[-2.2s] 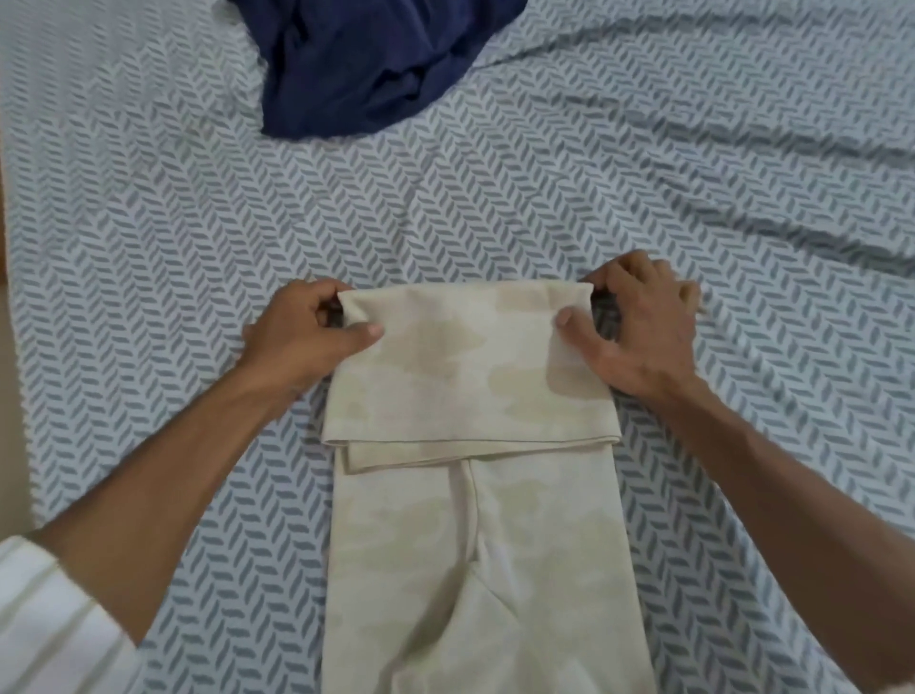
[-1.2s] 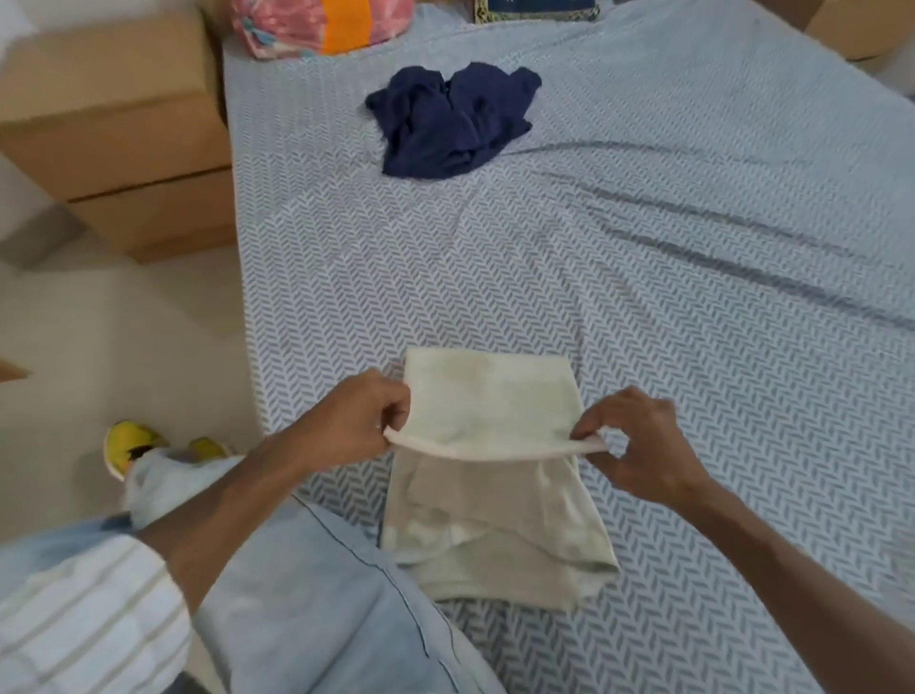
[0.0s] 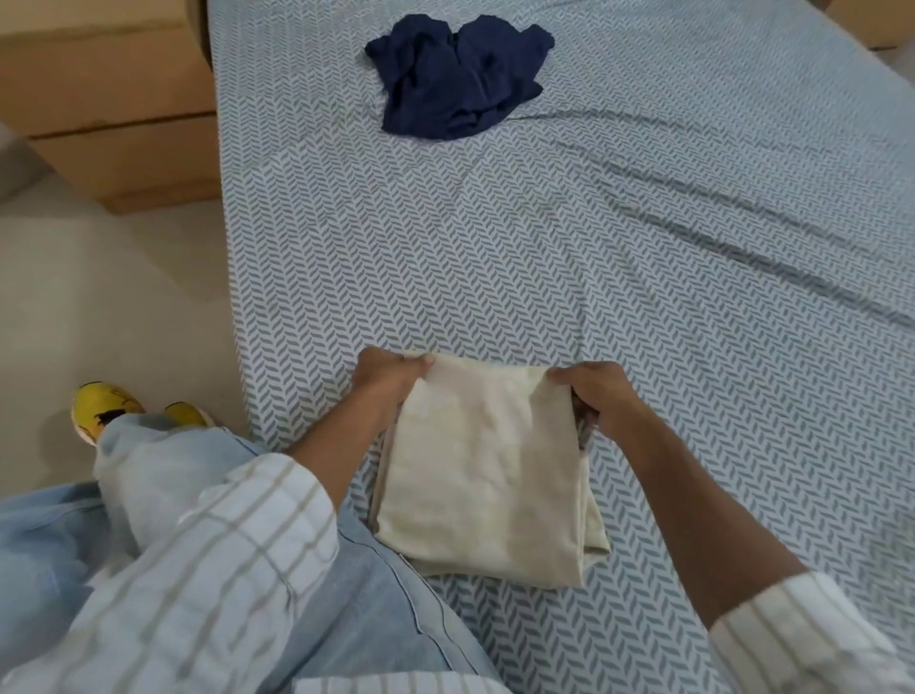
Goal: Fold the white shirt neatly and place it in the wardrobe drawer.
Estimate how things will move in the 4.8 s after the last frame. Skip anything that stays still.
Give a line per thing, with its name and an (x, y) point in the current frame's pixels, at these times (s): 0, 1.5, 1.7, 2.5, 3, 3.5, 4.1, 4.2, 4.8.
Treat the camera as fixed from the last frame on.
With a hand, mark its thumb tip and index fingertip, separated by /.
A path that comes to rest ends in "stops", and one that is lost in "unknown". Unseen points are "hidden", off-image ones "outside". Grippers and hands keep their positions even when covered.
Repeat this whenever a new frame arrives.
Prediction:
cream white t-shirt: (489, 469) (485, 469) (474, 425) (442, 370) (440, 422) (440, 422) (437, 419) (435, 419) (398, 411)
left hand: (438, 353)/(414, 373) (443, 448)/(431, 420) (422, 413)/(420, 372) (386, 409)/(385, 373) (324, 483)/(364, 479) (385, 368)/(345, 375) (386, 365)/(389, 355) (382, 375)/(387, 362) (325, 384)/(335, 371)
right hand: (550, 373)/(561, 386) (523, 465)/(538, 434) (529, 429)/(522, 385) (483, 424)/(490, 375) (548, 495)/(501, 486) (497, 372)/(516, 381) (479, 373)/(484, 366) (481, 373)/(482, 364) (461, 366)/(456, 350)

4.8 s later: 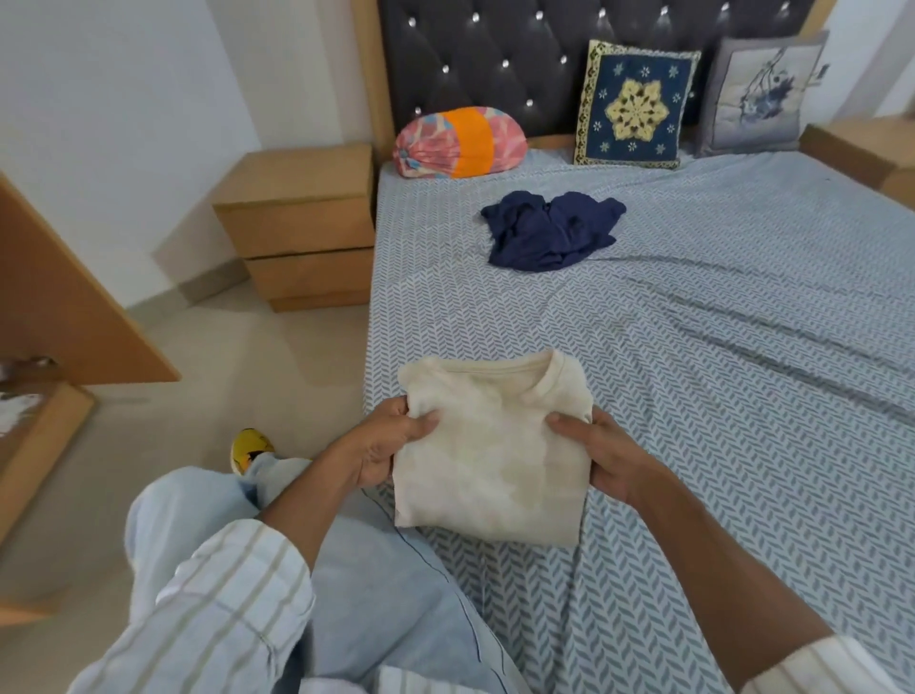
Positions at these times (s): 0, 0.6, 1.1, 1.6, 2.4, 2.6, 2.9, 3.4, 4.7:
cream white t-shirt: (492, 451) (427, 371) (322, 331) (191, 182) outside outside outside outside outside
left hand: (444, 418)/(449, 413) (378, 368)/(385, 329) (289, 336)/(298, 317) (156, 210)/(177, 200) outside outside outside outside outside
right hand: (544, 420)/(540, 412) (490, 322)/(480, 327) (369, 314)/(369, 306) (253, 189)/(262, 182) outside outside outside outside outside

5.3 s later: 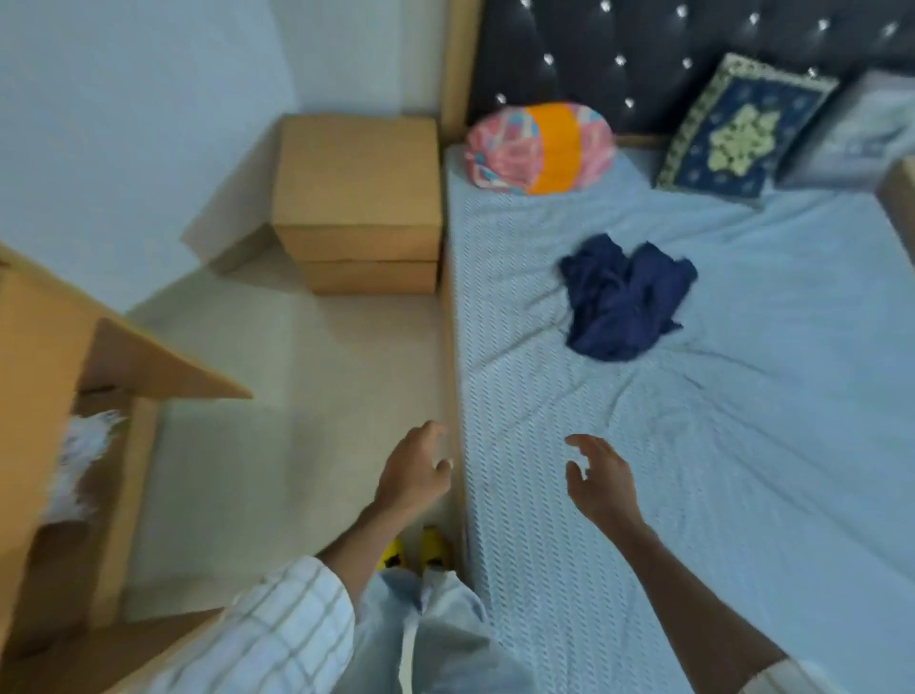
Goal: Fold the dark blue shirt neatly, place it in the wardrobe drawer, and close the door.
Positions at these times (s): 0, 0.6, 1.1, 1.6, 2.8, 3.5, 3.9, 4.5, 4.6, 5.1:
dark blue t-shirt: (623, 298) (623, 298) (623, 298) (623, 298) (582, 420) (584, 446) (581, 449) (617, 421) (632, 418) (608, 408)
left hand: (446, 462)/(444, 436) (521, 502)/(513, 462) (533, 515)/(525, 475) (551, 482)/(533, 445) (566, 499)/(570, 495) (633, 521)/(628, 541) (656, 515)/(676, 524) (628, 476)/(620, 462) (601, 477)/(608, 470) (634, 476)/(621, 454)
right hand: (571, 469)/(567, 444) (556, 523)/(580, 479) (557, 526)/(577, 484) (594, 448)/(594, 440) (594, 513)/(595, 511) (658, 501)/(650, 482) (642, 516)/(651, 513) (711, 492)/(682, 492) (741, 493)/(711, 487) (796, 494)/(779, 480)

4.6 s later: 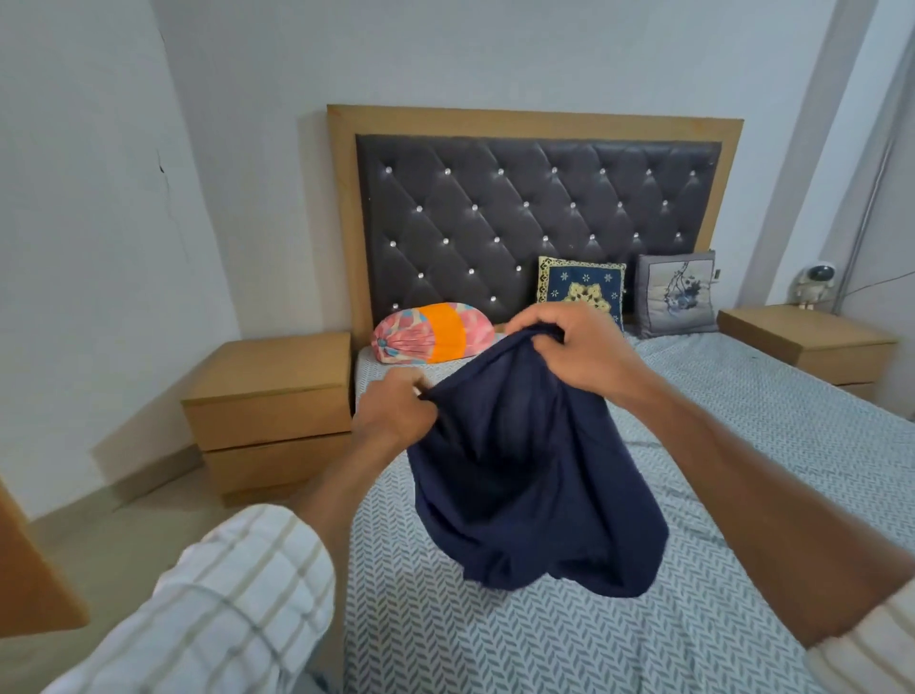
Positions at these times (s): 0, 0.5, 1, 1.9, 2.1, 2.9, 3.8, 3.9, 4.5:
dark blue t-shirt: (532, 465) (506, 465) (514, 501) (518, 495) (513, 492) (515, 498) (537, 494) (536, 493) (558, 435)
left hand: (424, 408)/(434, 404) (421, 341)/(416, 343) (427, 321)/(446, 309) (435, 372)/(460, 366) (471, 361)/(493, 365) (448, 378)/(451, 370) (449, 365)/(449, 370) (448, 353)/(459, 362) (446, 284)/(461, 269)
right hand: (543, 340)/(504, 335) (625, 357)/(606, 356) (564, 440)/(544, 419) (625, 415)/(609, 413) (623, 423)/(589, 427) (656, 399)/(647, 394) (682, 433)/(682, 432) (693, 434)/(685, 435) (759, 317)/(785, 319)

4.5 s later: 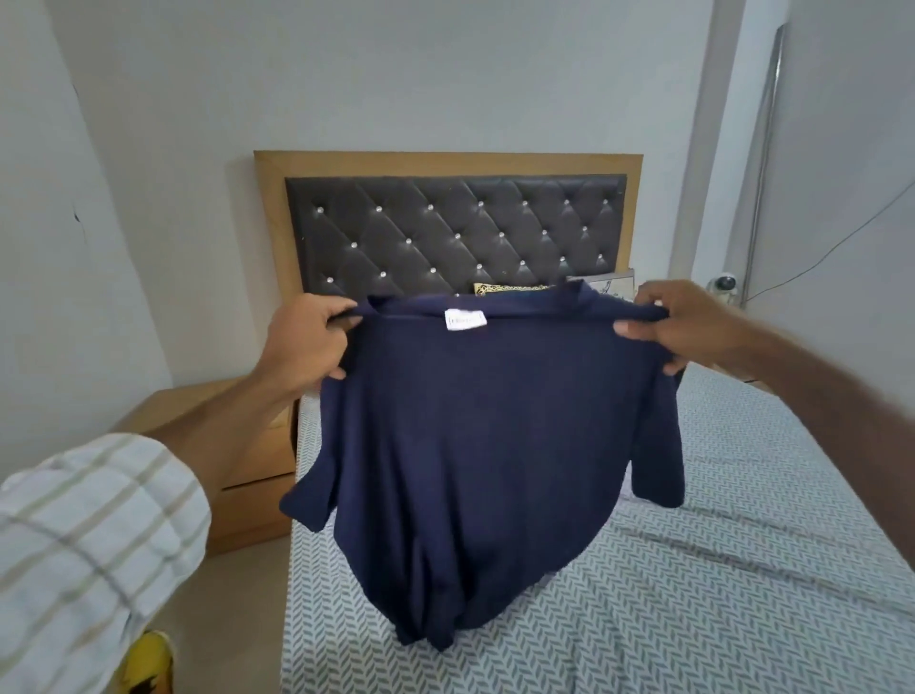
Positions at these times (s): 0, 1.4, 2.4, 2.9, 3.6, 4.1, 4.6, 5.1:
dark blue t-shirt: (486, 451) (583, 585) (569, 589) (504, 570) (450, 317) (460, 461) (470, 591) (459, 589)
left hand: (345, 317)/(361, 303) (472, 570)/(469, 546) (442, 557)/(447, 566) (365, 509)/(356, 524) (324, 239)/(336, 228) (326, 496)/(344, 488) outside outside
right hand: (615, 327)/(635, 327) (638, 476)/(621, 488) (657, 513)/(638, 518) (629, 537)/(637, 552) (592, 237)/(580, 244) (607, 470)/(589, 457) outside/(623, 685) outside

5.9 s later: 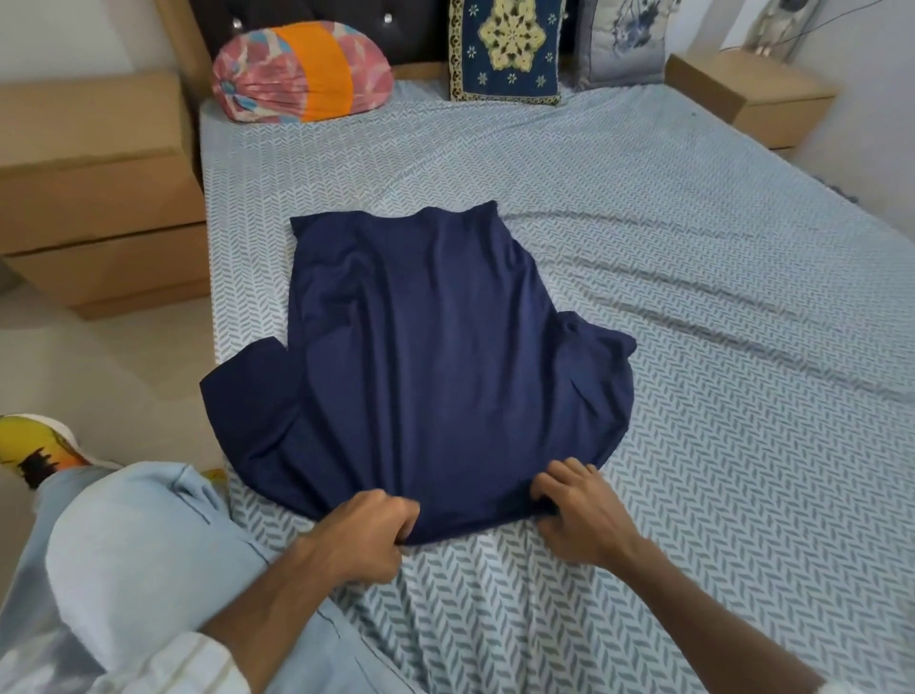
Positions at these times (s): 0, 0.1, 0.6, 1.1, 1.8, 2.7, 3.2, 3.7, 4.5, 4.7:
dark blue t-shirt: (422, 375) (421, 377) (431, 371) (420, 367) (398, 373) (366, 356) (354, 351) (353, 356) (390, 357) (407, 354)
left hand: (385, 546)/(399, 539) (402, 542)/(411, 517) (324, 423)/(318, 419) (246, 444)/(246, 454) (291, 367)/(292, 351) (294, 323)/(286, 348) (277, 331)/(269, 344) (268, 347)/(266, 355) (405, 364)/(403, 354) (502, 379)/(499, 367)
right hand: (551, 527)/(541, 503) (548, 528)/(538, 493) (396, 493)/(406, 467) (329, 512)/(332, 514) (305, 279)/(300, 289) (283, 222)/(300, 218) (286, 205)/(290, 217) (281, 224)/(275, 228) (541, 319)/(540, 318) (606, 354)/(619, 349)

